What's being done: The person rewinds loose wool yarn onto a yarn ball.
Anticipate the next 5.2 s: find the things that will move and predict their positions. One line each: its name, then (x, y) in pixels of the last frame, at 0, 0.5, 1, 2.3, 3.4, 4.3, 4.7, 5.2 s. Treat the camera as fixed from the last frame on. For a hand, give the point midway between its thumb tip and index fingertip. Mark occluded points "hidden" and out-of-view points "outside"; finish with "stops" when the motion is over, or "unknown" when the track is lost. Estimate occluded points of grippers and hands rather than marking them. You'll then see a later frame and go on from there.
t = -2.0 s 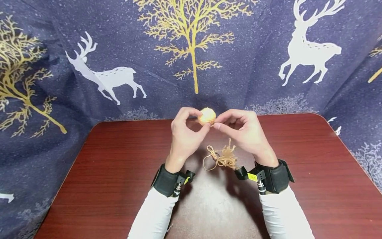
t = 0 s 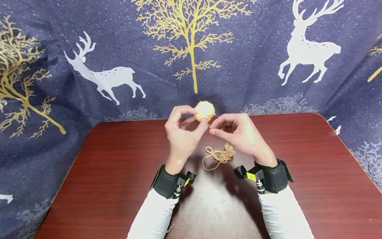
yellow yarn ball with loose strand: (204, 111) (216, 129) (226, 141) (215, 139) (219, 128) (201, 113) (222, 140) (224, 138)
left hand: (201, 117) (213, 133) (217, 141) (213, 140) (210, 130) (198, 118) (216, 141) (215, 139)
right hand: (210, 131) (220, 125) (221, 124) (218, 126) (217, 124) (212, 127) (222, 122) (218, 122)

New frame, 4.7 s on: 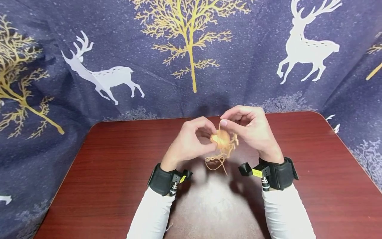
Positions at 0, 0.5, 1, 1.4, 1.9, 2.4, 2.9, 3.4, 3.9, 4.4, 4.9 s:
yellow yarn ball with loose strand: (221, 139) (223, 137) (203, 111) (199, 108) (198, 109) (198, 111) (204, 117) (211, 127) (216, 137) (217, 137) (204, 116)
left hand: (215, 140) (214, 138) (195, 116) (193, 112) (193, 108) (194, 111) (201, 116) (210, 126) (214, 137) (211, 136) (198, 117)
right hand: (221, 122) (217, 122) (208, 127) (204, 129) (206, 128) (212, 125) (216, 122) (219, 121) (219, 122) (218, 120) (211, 126)

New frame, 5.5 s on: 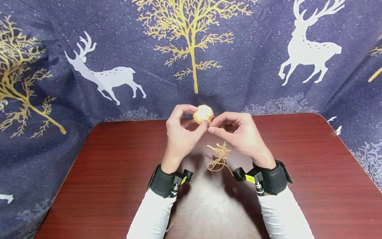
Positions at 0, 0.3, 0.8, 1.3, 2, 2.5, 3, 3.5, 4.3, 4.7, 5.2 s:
yellow yarn ball with loose strand: (204, 115) (214, 129) (222, 135) (213, 124) (206, 114) (202, 111) (201, 110) (202, 113) (214, 126) (226, 145) (225, 147)
left hand: (202, 117) (213, 131) (216, 136) (210, 125) (201, 119) (199, 117) (200, 112) (201, 114) (212, 131) (220, 147) (217, 148)
right hand: (210, 129) (220, 122) (223, 121) (218, 122) (215, 126) (210, 128) (212, 127) (213, 127) (222, 126) (227, 122) (221, 124)

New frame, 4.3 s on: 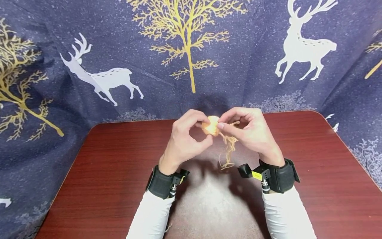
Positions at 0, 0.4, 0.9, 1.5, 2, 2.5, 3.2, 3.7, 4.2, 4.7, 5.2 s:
yellow yarn ball with loose strand: (211, 125) (223, 143) (222, 145) (218, 144) (220, 144) (221, 147) (222, 146) (215, 129) (198, 113) (201, 114) (222, 136)
left hand: (209, 130) (217, 146) (214, 146) (210, 144) (213, 145) (215, 147) (216, 147) (208, 133) (194, 119) (199, 120) (218, 140)
right hand: (219, 125) (224, 121) (218, 122) (225, 112) (223, 113) (234, 106) (227, 109) (214, 123) (207, 129) (215, 128) (225, 121)

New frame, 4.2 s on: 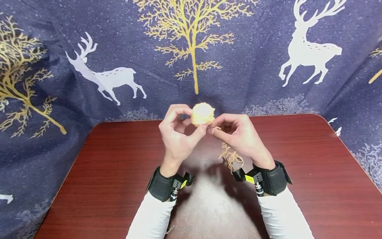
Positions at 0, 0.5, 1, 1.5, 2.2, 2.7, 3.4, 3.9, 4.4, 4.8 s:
yellow yarn ball with loose strand: (202, 114) (204, 116) (226, 138) (231, 141) (213, 120) (215, 121) (212, 121) (210, 123) (225, 149) (224, 142)
left hand: (198, 120) (203, 122) (221, 142) (225, 144) (207, 125) (210, 127) (205, 127) (205, 130) (217, 151) (216, 145)
right hand: (210, 130) (218, 130) (229, 123) (227, 120) (219, 128) (220, 128) (218, 129) (215, 139) (223, 131) (223, 127)

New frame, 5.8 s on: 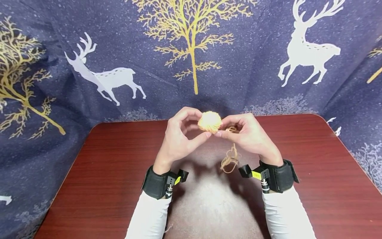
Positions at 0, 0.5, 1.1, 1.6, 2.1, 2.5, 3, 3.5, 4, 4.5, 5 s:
yellow yarn ball with loose strand: (209, 122) (209, 124) (206, 125) (219, 150) (221, 139) (205, 117) (210, 133) (224, 151) (205, 122) (206, 124) (224, 144)
left hand: (205, 127) (204, 129) (203, 130) (217, 152) (215, 141) (200, 122) (207, 137) (218, 152) (200, 125) (203, 128) (220, 146)
right hand: (216, 133) (216, 134) (216, 135) (223, 135) (222, 128) (215, 132) (217, 132) (223, 126) (217, 131) (215, 134) (222, 127)

